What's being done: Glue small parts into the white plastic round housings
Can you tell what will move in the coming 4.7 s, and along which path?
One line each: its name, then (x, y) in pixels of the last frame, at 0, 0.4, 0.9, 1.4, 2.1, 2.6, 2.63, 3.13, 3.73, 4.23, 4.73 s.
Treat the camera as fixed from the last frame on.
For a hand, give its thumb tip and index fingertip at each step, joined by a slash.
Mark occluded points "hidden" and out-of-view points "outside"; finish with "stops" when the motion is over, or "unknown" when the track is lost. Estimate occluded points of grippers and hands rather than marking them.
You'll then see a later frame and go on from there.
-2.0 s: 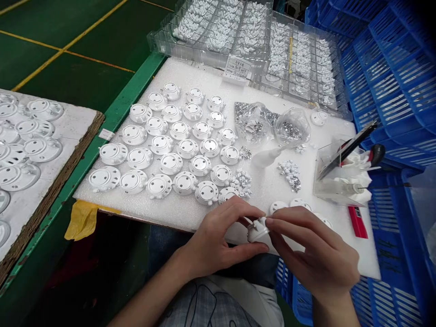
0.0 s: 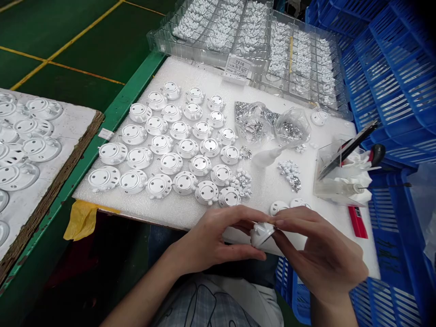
white round plastic housing: (262, 234) (261, 239) (261, 240) (261, 240) (261, 240) (260, 240) (260, 240) (260, 238) (258, 249) (250, 238) (260, 236)
translucent white glue bottle: (266, 158) (266, 158) (266, 158) (266, 158) (266, 158) (266, 158) (266, 158) (266, 158) (266, 158) (285, 157) (345, 166)
left hand: (270, 267)/(274, 223) (270, 275)/(273, 228) (272, 275)/(272, 227) (271, 275)/(271, 228) (270, 276)/(275, 230) (270, 272)/(275, 227) (270, 273)/(275, 227) (269, 273)/(273, 227) (268, 288)/(261, 235) (245, 230)/(247, 225) (257, 225)/(252, 225)
right hand: (274, 228)/(274, 228) (273, 233)/(268, 235) (275, 232)/(266, 237) (275, 233)/(274, 237) (273, 235)/(271, 239) (271, 234)/(269, 239) (271, 234)/(269, 239) (270, 229)/(270, 235) (273, 236)/(271, 236) (279, 159)/(285, 162) (372, 161)/(322, 179)

